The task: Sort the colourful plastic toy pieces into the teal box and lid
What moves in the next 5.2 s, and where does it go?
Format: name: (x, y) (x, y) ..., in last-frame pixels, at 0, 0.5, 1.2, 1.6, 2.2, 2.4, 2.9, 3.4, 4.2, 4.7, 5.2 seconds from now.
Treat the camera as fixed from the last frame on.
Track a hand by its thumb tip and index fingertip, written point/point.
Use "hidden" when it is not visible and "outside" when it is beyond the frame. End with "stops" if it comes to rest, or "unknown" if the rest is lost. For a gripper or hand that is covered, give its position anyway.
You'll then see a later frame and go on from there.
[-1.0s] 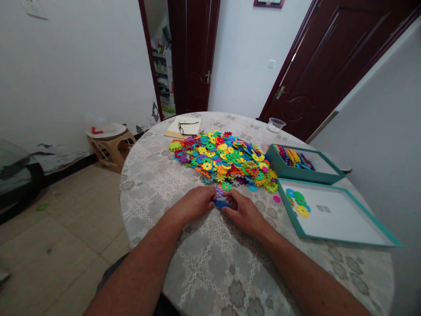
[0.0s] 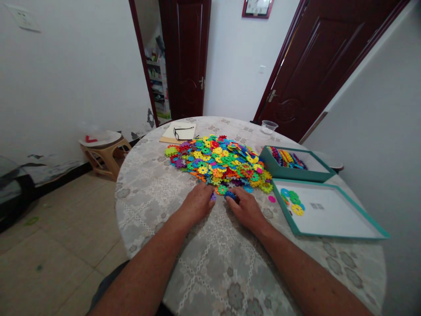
bunch of blue plastic gears: (231, 196) (224, 199) (290, 182) (295, 200) stops
purple plastic gear: (213, 197) (218, 200) (270, 201) (298, 202) stops
green plastic gear: (222, 190) (222, 190) (222, 190) (222, 190) (224, 189) (225, 192) (226, 204) stops
light blue plastic gear: (249, 190) (249, 190) (249, 190) (249, 190) (249, 190) (249, 189) (249, 187) (244, 196) (235, 211) stops
small magenta plastic disc: (272, 199) (272, 199) (272, 199) (272, 199) (272, 199) hidden hidden hidden hidden (272, 203) (243, 197)
left hand: (212, 201)/(215, 195) (219, 204)/(221, 201) (219, 201)/(224, 191) (227, 198)/(227, 193) (228, 193)/(221, 188) (228, 196)/(223, 190) (227, 210)/(228, 203) (224, 208)/(230, 200) stops
right hand: (229, 198)/(227, 195) (225, 201)/(223, 199) (291, 184)/(295, 184) (260, 191)/(259, 190) (253, 196)/(255, 192) (261, 201)/(261, 195) (256, 199)/(249, 194) unknown

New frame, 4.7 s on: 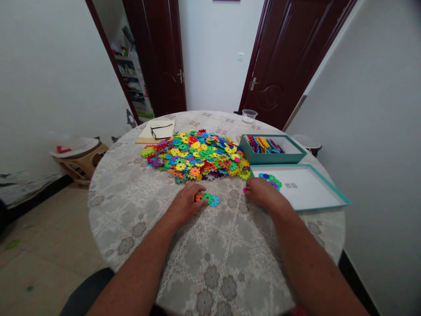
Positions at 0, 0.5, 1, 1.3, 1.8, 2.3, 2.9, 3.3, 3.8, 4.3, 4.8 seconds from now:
green plastic gear: (207, 197) (206, 196) (206, 197) (207, 199) (201, 192) (202, 190) (202, 191) (203, 191) (216, 189) hidden hidden
light blue plastic gear: (214, 201) (214, 201) (214, 201) (214, 201) (212, 203) (212, 203) (212, 203) (210, 192) (220, 189) hidden hidden
small magenta plastic disc: (246, 190) (219, 189) (220, 187) (218, 191) (215, 199) (218, 199) (217, 201) (212, 194) (221, 191) hidden hidden
orange plastic gear: (199, 197) (199, 197) (199, 198) (200, 198) (196, 191) (195, 189) (195, 190) (197, 191) (212, 192) (245, 184) (273, 177)
left hand: (205, 200)/(206, 192) (202, 201)/(208, 192) (200, 202)/(210, 192) (200, 203)/(210, 191) (200, 194)/(205, 186) (202, 192)/(203, 184) (201, 193)/(204, 186) (203, 194)/(205, 186) (206, 192)/(205, 197) (187, 181)/(188, 181) (196, 186)/(199, 171)
right hand: (250, 192)/(248, 192) (245, 192)/(241, 191) (219, 191)/(220, 189) (222, 191)/(224, 190) (217, 202)/(214, 198) (217, 205)/(213, 200) (217, 207)/(214, 201) (210, 198)/(207, 187) (216, 193)/(213, 189) (260, 169)/(260, 165) (213, 193)/(211, 193)

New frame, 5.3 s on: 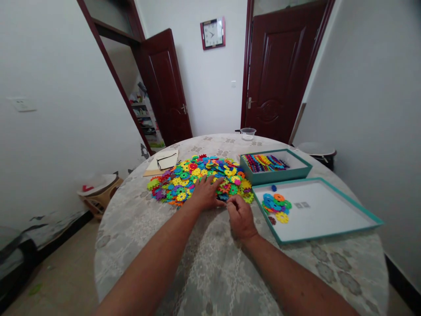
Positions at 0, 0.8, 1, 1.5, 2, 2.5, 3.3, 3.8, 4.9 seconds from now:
lime green square plastic piece: hidden (216, 229) (216, 229) (216, 229) (214, 241) (220, 237) (210, 238) stops
left hand: (225, 204)/(223, 179) (219, 241)/(215, 214) (218, 253)/(217, 228) (219, 247)/(221, 234) (218, 246)/(220, 234) (220, 244)/(222, 232) (209, 234)/(211, 222) (211, 237)/(212, 221) (209, 237)/(210, 231)
right hand: (231, 203)/(228, 205) (229, 204)/(226, 202) (230, 204)/(226, 202) (231, 209)/(232, 212) (227, 234)/(227, 233) (232, 232)/(230, 232) (220, 233)/(221, 231) (224, 225)/(223, 220) (224, 229)/(222, 225)

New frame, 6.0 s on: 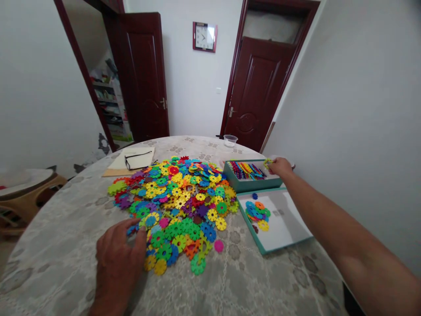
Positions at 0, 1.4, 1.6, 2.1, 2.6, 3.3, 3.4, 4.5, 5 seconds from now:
lime green square plastic piece: (268, 163) (262, 174) stops
lime green plastic gear: hidden (166, 284) (166, 284) (166, 284) (166, 284) (166, 304) (166, 302) (195, 297) outside
blue plastic gear: hidden hidden hidden hidden hidden (166, 266) (166, 266) (176, 273) (178, 275)
left hand: (143, 229)/(141, 224) (164, 243)/(168, 236) (174, 253)/(179, 238) (181, 257)/(182, 237) (171, 242)/(176, 234) (159, 235)/(162, 224) (155, 234)/(156, 224) (166, 299)/(165, 275) (166, 299)/(158, 290)
right hand: (268, 165)/(270, 167) (208, 241)/(206, 229) (213, 234)/(210, 226) (212, 239)/(210, 224) (218, 233)/(213, 221) (184, 287)/(180, 269) (183, 284)/(180, 269) (207, 272)/(205, 266) (201, 281)/(198, 273)

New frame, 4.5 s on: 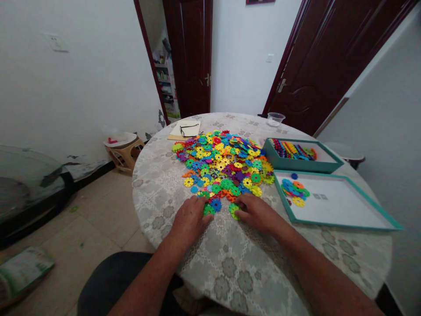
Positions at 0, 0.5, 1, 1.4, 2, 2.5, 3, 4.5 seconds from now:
lime green plastic gear: (234, 210) (232, 215) (219, 210) (216, 219) (229, 208) (249, 199) hidden hidden
blue plastic gear: (216, 205) (217, 207) (216, 212) (215, 216) (221, 211) (246, 200) hidden hidden
green plastic gear: (208, 210) (208, 212) (210, 211) (207, 217) (217, 210) (243, 198) hidden hidden
left hand: (209, 216)/(209, 204) (209, 216)/(205, 210) (209, 218)/(205, 214) (207, 221)/(205, 220) (210, 215)/(213, 215) (227, 214)/(230, 202) (222, 224)/(223, 213) (225, 206)/(225, 204)
right hand: (238, 212)/(237, 209) (234, 215)/(231, 210) (221, 212)/(223, 208) (222, 221)/(224, 221) (225, 216)/(219, 209) (240, 200)/(242, 203) (285, 176)/(287, 169) (253, 195)/(245, 189)

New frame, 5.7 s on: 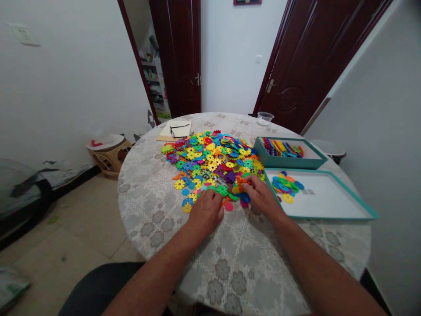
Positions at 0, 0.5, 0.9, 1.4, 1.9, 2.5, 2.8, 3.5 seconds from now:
bunch of orange and red plastic pieces: (226, 200) (225, 199) (225, 199) (221, 195) (216, 197) (217, 202) (214, 201) (211, 201)
orange square plastic piece: (241, 183) (242, 183) (239, 186) (237, 188) (234, 190) (216, 200) (214, 199) (219, 202)
left hand: (220, 207)/(221, 205) (220, 204)/(222, 206) (223, 206)/(223, 202) (213, 198)/(214, 201) (210, 194)/(211, 197) (214, 191)/(214, 196) (214, 188)/(215, 194) (214, 185)/(213, 197)
right hand: (245, 184)/(243, 185) (246, 183)/(244, 183) (243, 185)/(240, 186) (241, 188)/(239, 189) (238, 190)/(236, 190) (225, 207)/(215, 200) (221, 207)/(211, 194) (218, 211)/(210, 199)

